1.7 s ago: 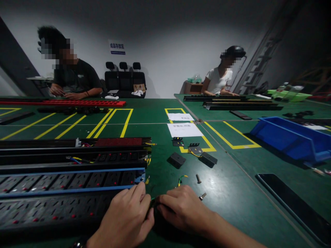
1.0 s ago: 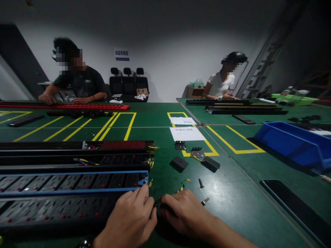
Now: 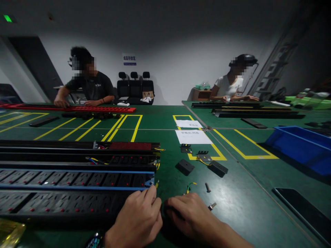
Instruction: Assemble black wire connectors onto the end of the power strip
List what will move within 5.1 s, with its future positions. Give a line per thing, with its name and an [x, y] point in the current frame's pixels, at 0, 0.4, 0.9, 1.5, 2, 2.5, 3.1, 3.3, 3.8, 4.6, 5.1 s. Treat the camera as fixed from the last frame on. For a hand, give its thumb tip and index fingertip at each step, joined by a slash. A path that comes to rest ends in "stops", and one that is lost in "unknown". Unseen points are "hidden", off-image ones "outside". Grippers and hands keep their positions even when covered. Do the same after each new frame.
left hand: [155, 209]/[156, 212] [154, 208]/[157, 212] [153, 208]/[156, 211] [153, 207]/[156, 211] [153, 207]/[155, 212] [148, 211]/[154, 211] [152, 215]/[154, 210] [153, 208]/[153, 210] [155, 204]/[156, 209] [155, 210]/[158, 217] [155, 206]/[157, 213]
right hand: [173, 209]/[170, 214] [174, 209]/[171, 214] [173, 210]/[168, 210] [172, 210]/[171, 214] [172, 209]/[168, 213] [168, 217]/[164, 212] [171, 214]/[169, 215] [172, 210]/[168, 211] [170, 213]/[167, 211] [170, 215]/[168, 216] [170, 206]/[167, 207]

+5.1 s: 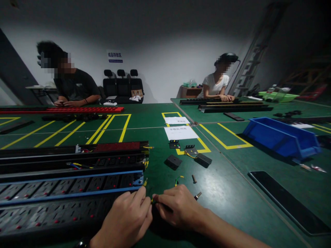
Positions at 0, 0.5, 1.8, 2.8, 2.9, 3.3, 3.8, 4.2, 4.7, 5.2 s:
left hand: [144, 205]/[146, 211] [145, 205]/[146, 212] [146, 205]/[145, 214] [146, 205]/[145, 212] [146, 205]/[145, 211] [146, 204]/[145, 211] [146, 204]/[147, 213] [148, 203]/[146, 211] [148, 204]/[149, 205] [147, 207]/[151, 206]
right hand: [159, 203]/[156, 204] [160, 206]/[159, 210] [160, 206]/[159, 209] [161, 204]/[160, 208] [161, 204]/[160, 208] [160, 205]/[159, 208] [164, 191]/[158, 187] [190, 165]/[199, 171] [181, 185]/[174, 187] [194, 171]/[192, 172]

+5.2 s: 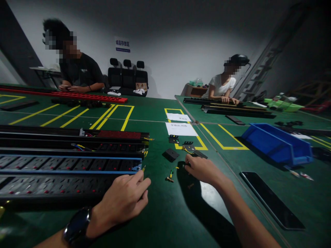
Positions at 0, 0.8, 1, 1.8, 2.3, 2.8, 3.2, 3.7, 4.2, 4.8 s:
dark metal bolt: [186, 167] [153, 183] [151, 182] [147, 186] stops
left hand: [143, 189]/[146, 190] [148, 187]/[147, 186] [145, 187]/[147, 189] [138, 176]/[143, 177] [138, 178]/[140, 184] [138, 179]/[139, 186] [139, 181]/[140, 187] [141, 182]/[140, 188] [141, 183]/[139, 189] [140, 185]/[139, 192]
right hand: [189, 165]/[187, 166] [153, 175]/[152, 174] [153, 176]/[152, 175] [155, 188]/[149, 187] [154, 189]/[152, 191] [154, 189]/[152, 191] [153, 189]/[150, 190] [153, 189]/[151, 190] [154, 188]/[149, 188] [155, 189]/[150, 190]

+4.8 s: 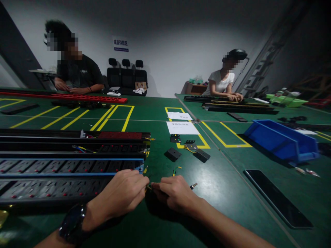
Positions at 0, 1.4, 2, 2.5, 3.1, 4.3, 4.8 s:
right hand: [158, 190]/[153, 191] [156, 186]/[152, 187] [154, 184]/[153, 187] [158, 184]/[157, 190] [159, 186]/[157, 190] unknown

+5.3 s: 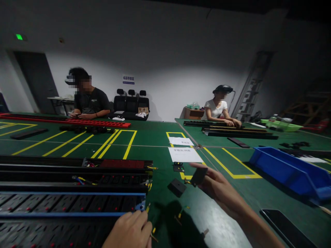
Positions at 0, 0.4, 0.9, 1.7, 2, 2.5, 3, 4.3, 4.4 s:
black wire connector block: [199, 176] [184, 242] outside [167, 240] [161, 234] [162, 235] [164, 237] [161, 242] [162, 241]
left hand: [141, 235]/[145, 237] [146, 236]/[148, 240] [146, 235]/[147, 244] outside/[147, 242] [152, 243]/[147, 243] [148, 238]/[146, 243] stops
right hand: [198, 172]/[191, 164] outside/[173, 241] outside [175, 239]/[162, 237] [162, 232]/[158, 226] [160, 232]/[160, 229] [164, 239]/[165, 240] outside/[163, 245] outside/[164, 245]

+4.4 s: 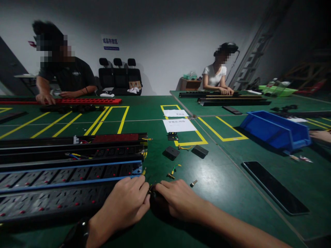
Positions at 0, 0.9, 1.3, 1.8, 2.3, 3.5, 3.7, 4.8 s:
short yellow-green wire with terminal: [174, 171] [174, 171] [174, 171] [174, 171] [172, 172] [163, 194] [162, 201] [146, 191]
left hand: [144, 193]/[144, 198] [145, 194]/[143, 198] [145, 194]/[144, 198] [145, 194]/[144, 197] [148, 195]/[144, 196] [153, 200]/[158, 196] [158, 206]/[164, 205] [139, 167]/[141, 166]
right hand: [165, 198]/[159, 196] [164, 198]/[158, 197] [163, 197]/[158, 196] [186, 158]/[180, 158] [177, 171]/[167, 165] [160, 182]/[161, 179] [158, 189]/[157, 185] [163, 172]/[160, 172]

